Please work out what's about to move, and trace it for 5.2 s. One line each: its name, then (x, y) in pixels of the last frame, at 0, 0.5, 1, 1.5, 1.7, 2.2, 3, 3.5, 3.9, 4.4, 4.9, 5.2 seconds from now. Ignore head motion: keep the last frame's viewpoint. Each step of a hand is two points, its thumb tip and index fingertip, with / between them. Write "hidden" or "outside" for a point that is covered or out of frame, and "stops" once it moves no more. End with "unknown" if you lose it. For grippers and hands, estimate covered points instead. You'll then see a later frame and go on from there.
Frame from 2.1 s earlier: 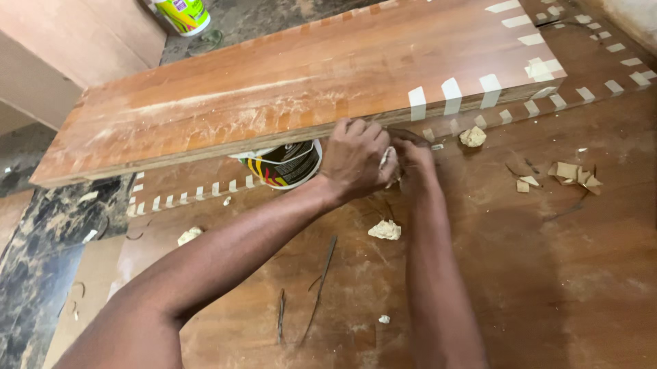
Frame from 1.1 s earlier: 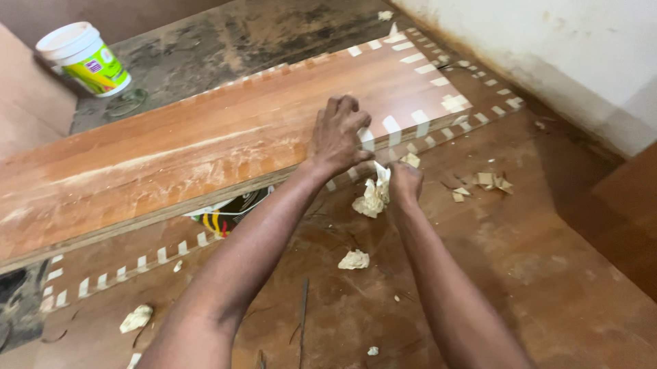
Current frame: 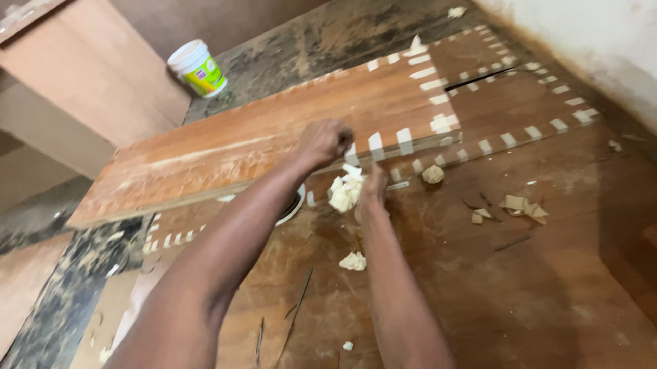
large crumpled wad of masking tape: (346, 191) (349, 194) (359, 192) (365, 191) (373, 201) (365, 221) (372, 210) (379, 200) (375, 193) (381, 211) (379, 210) (377, 216)
left hand: (343, 143)/(346, 143) (347, 160)/(343, 151) (345, 182)/(354, 169) (355, 164)/(352, 166) (352, 191)/(355, 189) (381, 169)/(379, 131) (388, 156)/(364, 145) (374, 133)/(372, 133) (369, 139)/(369, 141) (383, 173)/(376, 170) (408, 158)/(410, 128) (410, 155)/(404, 131)
right hand: (375, 162)/(362, 166) (366, 162)/(355, 171) (361, 145)/(359, 162) (358, 150)/(368, 171) (365, 171)/(365, 172) (360, 194)/(362, 200) (386, 187)/(381, 183) (422, 169)/(392, 168) (400, 145)/(402, 149) (382, 168)/(384, 168) (387, 182)/(389, 183) (395, 194)/(396, 189)

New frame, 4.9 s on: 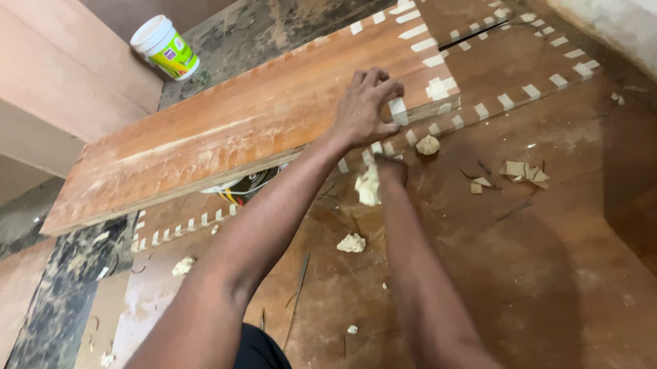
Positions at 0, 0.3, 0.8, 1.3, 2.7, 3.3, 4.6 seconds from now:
large crumpled wad of masking tape: (369, 186) (366, 193) (380, 170) (390, 171) (405, 166) (395, 167) (409, 179)
left hand: (396, 130)/(398, 95) (399, 126)/(391, 99) (390, 125)/(372, 117) (389, 98)/(388, 101) (376, 143)/(371, 100) (371, 125)/(385, 85) (385, 135)/(396, 87)
right hand: (375, 156)/(377, 157) (384, 168)/(385, 163) (403, 140)/(392, 138) (438, 123)/(416, 128) (394, 127)/(396, 132) (403, 135)/(407, 140) (422, 148)/(422, 142)

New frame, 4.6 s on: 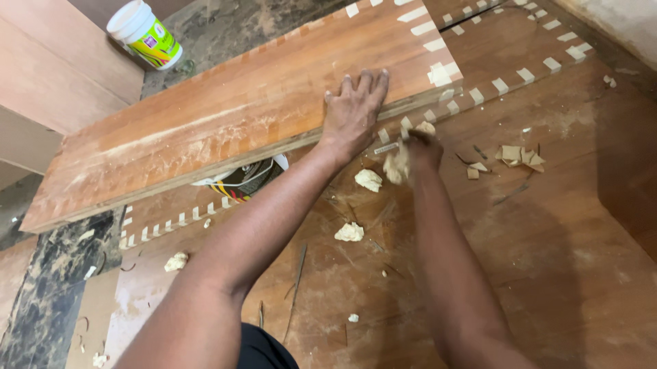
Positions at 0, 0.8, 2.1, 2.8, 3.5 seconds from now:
long laminated wooden board: (248, 110) (165, 120) (197, 148) (263, 145) (237, 141)
large crumpled wad of masking tape: (397, 165) (431, 150) (497, 103) (470, 118) (465, 134)
left hand: (373, 121)/(383, 69) (374, 101)/(389, 69) (255, 229)/(276, 200) (247, 261)/(289, 198) (267, 262)/(281, 186)
right hand: (410, 132)/(410, 127) (429, 119)/(420, 97) (452, 100)/(454, 105) (447, 113)/(444, 105) (447, 116)/(441, 107)

